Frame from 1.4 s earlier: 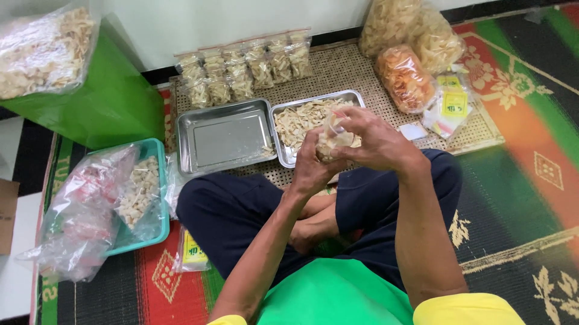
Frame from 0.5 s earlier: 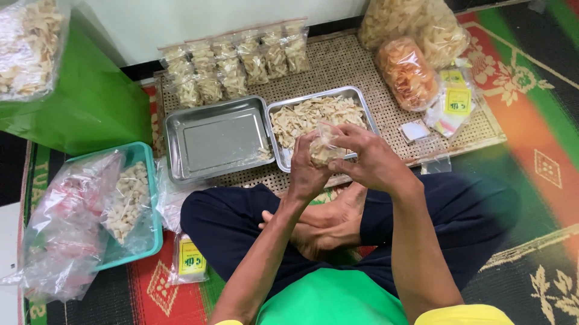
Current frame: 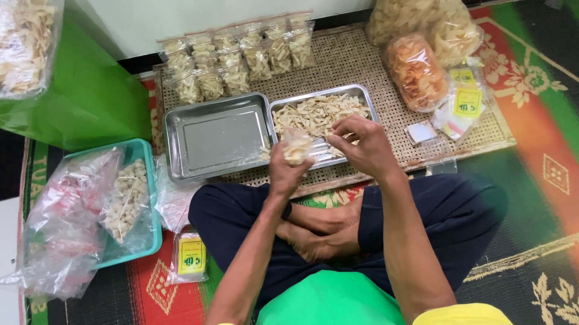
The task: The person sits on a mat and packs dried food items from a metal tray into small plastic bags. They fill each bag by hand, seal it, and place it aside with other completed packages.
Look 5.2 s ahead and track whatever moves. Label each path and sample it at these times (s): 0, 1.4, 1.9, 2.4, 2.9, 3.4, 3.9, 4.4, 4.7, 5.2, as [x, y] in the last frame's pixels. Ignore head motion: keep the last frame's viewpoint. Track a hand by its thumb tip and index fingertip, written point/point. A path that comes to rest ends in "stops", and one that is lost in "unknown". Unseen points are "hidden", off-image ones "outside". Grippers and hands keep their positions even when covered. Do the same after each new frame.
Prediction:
small zip bag of dried chips: [296, 148] [293, 145] [311, 131] [308, 127] [305, 122] [306, 121] [305, 121] [303, 118] [295, 126] [268, 143]
left hand: [314, 159]/[293, 142] [306, 156]/[286, 143] [322, 143]/[306, 128] [320, 142]/[305, 125] [319, 133]/[304, 119] [322, 132]/[305, 117] [321, 130]/[304, 115] [323, 131]/[301, 113] [318, 133]/[294, 112] [284, 144]/[265, 133]
right hand: [326, 137]/[333, 139] [320, 114]/[326, 115] [317, 113]/[320, 112] [316, 118]/[310, 114] [313, 117]/[306, 116] [314, 123]/[308, 123] [307, 112]/[311, 110] [312, 121]/[318, 122] [310, 107]/[313, 105] [304, 148]/[306, 134]

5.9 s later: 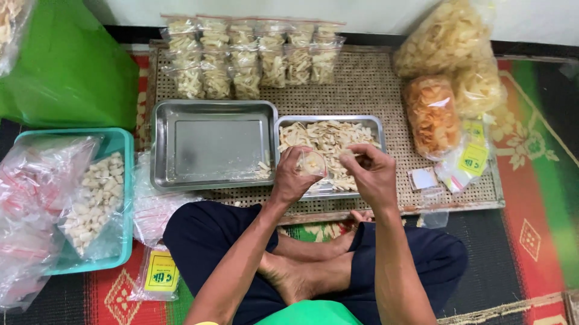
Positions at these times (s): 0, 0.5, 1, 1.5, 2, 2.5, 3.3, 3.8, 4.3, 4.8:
small zip bag of dried chips: [310, 163] [328, 167] [327, 167] [330, 168] [330, 170] [333, 172] [327, 172] [317, 170] [307, 171] [301, 172]
left hand: [328, 176]/[312, 152] [343, 174]/[332, 154] [344, 177]/[330, 151] [346, 177]/[332, 152] [343, 175]/[333, 157] [352, 180]/[339, 163] [344, 197]/[330, 149] [334, 188]/[324, 161] [321, 181]/[309, 159] [319, 182]/[306, 159]
right hand: [342, 157]/[348, 150] [337, 176]/[335, 166] [337, 173]/[339, 165] [334, 162]/[337, 164] [327, 169]/[330, 172] [329, 171]/[331, 177] [346, 177]/[339, 180] [332, 185]/[334, 167] [322, 180]/[326, 169] [325, 174]/[323, 168]

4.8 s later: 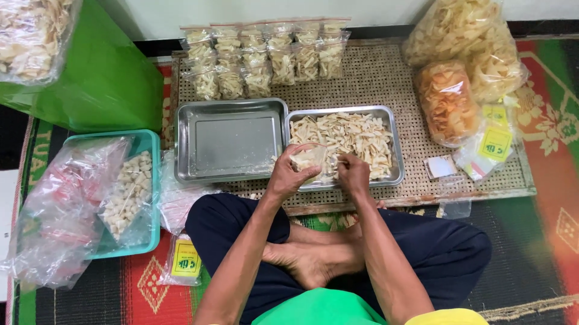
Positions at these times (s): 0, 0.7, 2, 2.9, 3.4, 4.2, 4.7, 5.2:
small zip bag of dried chips: [308, 160] [327, 164] [334, 169] [331, 167] [364, 153] [395, 161] [391, 165] [389, 170]
pinch of pale dried chips: [341, 162] [346, 121] hidden hidden hidden hidden hidden hidden
left hand: [326, 168]/[313, 148] [340, 179]/[331, 156] [346, 187]/[342, 158] [347, 185]/[342, 156] [382, 178]/[372, 133] [411, 188]/[400, 130] [412, 191]/[399, 134] [410, 194]/[395, 144]
right hand: [338, 166]/[335, 160] [344, 136]/[340, 132] [353, 157]/[341, 155] [350, 163]/[342, 153] [398, 141]/[396, 148] [443, 163]/[443, 151] [423, 172]/[435, 166] [414, 185]/[426, 186]

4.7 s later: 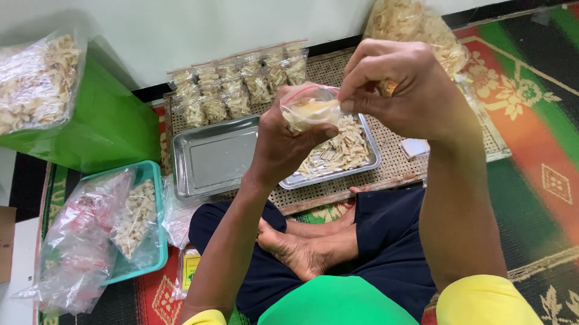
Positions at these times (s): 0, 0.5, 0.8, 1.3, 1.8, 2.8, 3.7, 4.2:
small zip bag of dried chips: [310, 110] [318, 120] [325, 127] [320, 122] [316, 130] [314, 152] [265, 96] [256, 97]
left hand: [334, 129]/[320, 94] [340, 136]/[323, 104] [349, 150]/[338, 108] [333, 134]/[321, 104] [293, 117]/[293, 114] [311, 147]/[308, 153] [241, 149]/[241, 152] [241, 143]/[240, 146]
right hand: [332, 109]/[337, 102] [340, 128]/[346, 126] [341, 130]/[347, 127] [340, 135]/[335, 114] [324, 110]/[326, 102] [313, 146]/[312, 137] [267, 86]/[272, 87] [282, 105]/[281, 96]

